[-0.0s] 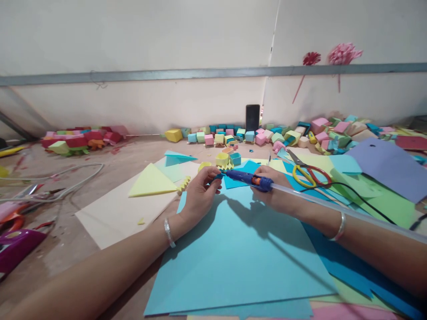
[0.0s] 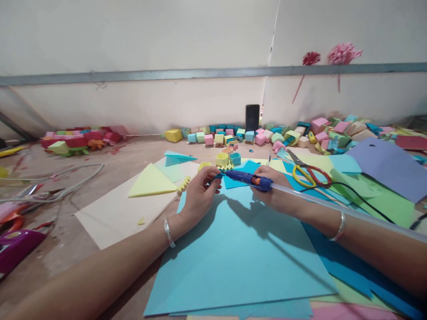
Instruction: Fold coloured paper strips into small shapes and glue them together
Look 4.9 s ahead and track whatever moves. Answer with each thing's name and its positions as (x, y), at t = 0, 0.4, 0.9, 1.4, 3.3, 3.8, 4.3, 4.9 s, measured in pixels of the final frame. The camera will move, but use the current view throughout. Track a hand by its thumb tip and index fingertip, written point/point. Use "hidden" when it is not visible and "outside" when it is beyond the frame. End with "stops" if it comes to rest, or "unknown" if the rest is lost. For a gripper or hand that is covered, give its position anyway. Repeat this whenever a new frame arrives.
blue hot glue gun: (250, 180) (253, 175) (253, 174) (253, 172) (397, 147) (419, 187) (413, 200) (413, 200)
small crimped teal paper strip: (218, 176) (218, 176) (232, 195) (233, 197) (225, 188) (226, 187) (222, 187) (225, 189)
teal paper rectangle: (238, 179) (238, 179) (238, 179) (238, 179) (238, 179) (238, 179) (238, 179) (244, 157)
left hand: (220, 181)/(219, 176) (221, 181)/(219, 175) (234, 200)/(239, 197) (236, 203)/(239, 197) (225, 185)/(228, 179) (223, 182)/(220, 172) (227, 189)/(226, 180) (244, 225)/(247, 226)
right hand: (254, 186)/(257, 192) (253, 182)/(258, 185) (238, 198)/(242, 187) (243, 194)/(243, 189) (387, 170)/(398, 158) outside (361, 183)/(351, 170) (263, 154)/(264, 156)

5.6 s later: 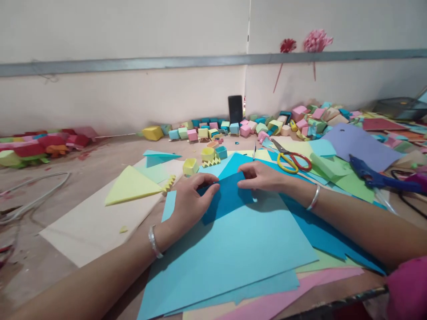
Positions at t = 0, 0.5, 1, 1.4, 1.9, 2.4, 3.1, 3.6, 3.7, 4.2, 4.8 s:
teal paper rectangle: (227, 196) (233, 214) (234, 213) (235, 212) (234, 212) (235, 210) (233, 211) (232, 210) (232, 210) (231, 210) (229, 209)
left hand: (218, 184)/(217, 183) (224, 198)/(228, 199) (221, 200)/(225, 208) (221, 203)/(224, 209) (220, 203)/(224, 207) (216, 205)/(218, 210) (212, 200)/(216, 210) (212, 202)/(216, 210) (212, 202)/(215, 210) (207, 205)/(212, 214) (204, 205)/(209, 214)
right hand: (239, 185)/(242, 182) (240, 192)/(240, 194) (242, 188)/(252, 196) (241, 192)/(252, 197) (241, 192)/(249, 198) (241, 188)/(251, 194) (240, 187)/(248, 193) (239, 189)/(249, 197) (239, 190)/(249, 198) (240, 192)/(249, 201) (243, 193)/(251, 202)

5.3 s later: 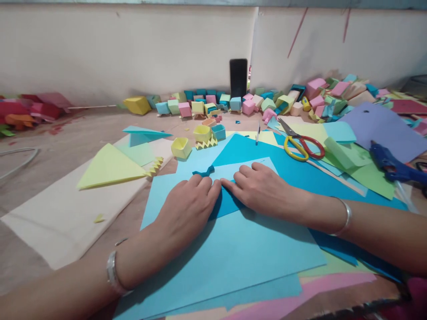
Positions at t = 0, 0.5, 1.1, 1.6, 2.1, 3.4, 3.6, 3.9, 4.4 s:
teal paper rectangle: (225, 201) (226, 197) (232, 195) (231, 198) (231, 192) (213, 170) (219, 178) (222, 175) (222, 175)
left hand: (203, 197)/(211, 196) (191, 205)/(194, 215) (197, 204)/(197, 212) (191, 197)/(192, 209) (214, 186)/(216, 180) (214, 167)/(210, 180) (218, 173)/(213, 183) (224, 177)/(216, 196) (223, 190)/(219, 182)
right hand: (235, 186)/(234, 184) (257, 189)/(259, 199) (262, 176)/(263, 184) (243, 182)/(245, 182) (243, 180)/(242, 178) (227, 202)/(233, 197) (244, 165)/(237, 167) (243, 173)/(234, 178) (251, 144)/(242, 144)

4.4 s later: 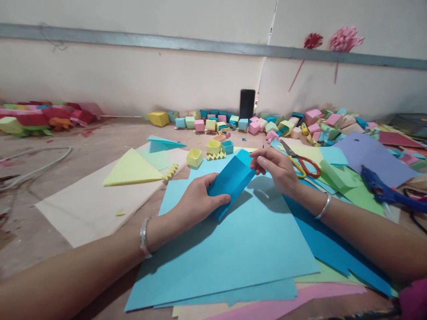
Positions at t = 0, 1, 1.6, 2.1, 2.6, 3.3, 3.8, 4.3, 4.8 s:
teal paper rectangle: (232, 182) (230, 187) (235, 193) (236, 193) (238, 194) (233, 193) (225, 204) (230, 195) (225, 206)
left hand: (231, 196)/(227, 189) (233, 200)/(227, 182) (232, 214)/(229, 211) (237, 216)/(243, 213) (240, 217)/(242, 215) (232, 220)/(237, 218) (208, 277)/(201, 283) (245, 249)/(239, 220) (222, 257)/(211, 263)
right hand: (257, 159)/(249, 158) (248, 182)/(249, 174) (250, 192)/(245, 194) (250, 195)/(251, 194) (260, 193)/(265, 194) (246, 200)/(257, 202) (254, 196)/(267, 198) stops

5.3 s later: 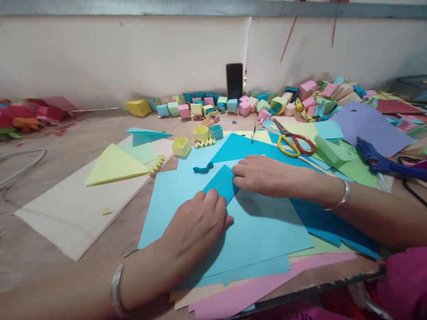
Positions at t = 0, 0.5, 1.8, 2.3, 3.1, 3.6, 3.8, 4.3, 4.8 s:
teal paper rectangle: (220, 185) (219, 183) (227, 177) (227, 176) (227, 175) (226, 178) (225, 181) (227, 181) (231, 182)
left hand: (220, 215)/(214, 218) (206, 207)/(207, 216) (214, 178)/(216, 183) (214, 179)/(214, 182) (214, 174)/(216, 180) (212, 176)/(216, 180) (212, 179)/(215, 184) (211, 180)/(218, 184) (221, 184)/(232, 186)
right hand: (243, 182)/(247, 186) (239, 181)/(245, 187) (246, 173)/(243, 173) (245, 170)/(245, 177) (244, 165)/(241, 171) (242, 166)/(241, 174) (242, 170)/(242, 176) (241, 168)/(243, 173) (237, 174)/(239, 178)

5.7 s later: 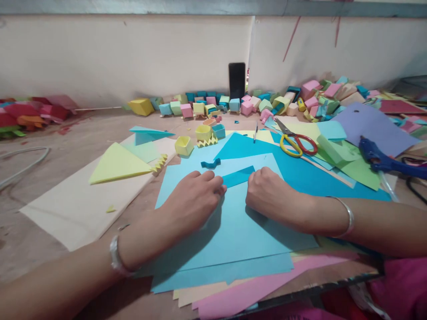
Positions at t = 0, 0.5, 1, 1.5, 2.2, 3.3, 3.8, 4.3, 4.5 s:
teal paper rectangle: (235, 178) (240, 175) (239, 176) (228, 176) (227, 176) (226, 176) (226, 177) (224, 178) (221, 179)
left hand: (217, 194)/(217, 203) (223, 209)/(225, 197) (232, 214)/(229, 184) (234, 213)/(229, 181) (234, 214)/(228, 182) (234, 214)/(228, 182) (234, 215)/(228, 185) (214, 186)/(223, 175) (214, 182)/(222, 171)
right hand: (265, 191)/(262, 199) (264, 192)/(262, 199) (270, 179)/(269, 186) (239, 181)/(238, 181) (238, 183)/(236, 182) (238, 183)/(235, 182) (237, 185)/(233, 183) (236, 176)/(230, 175) (234, 173)/(231, 176)

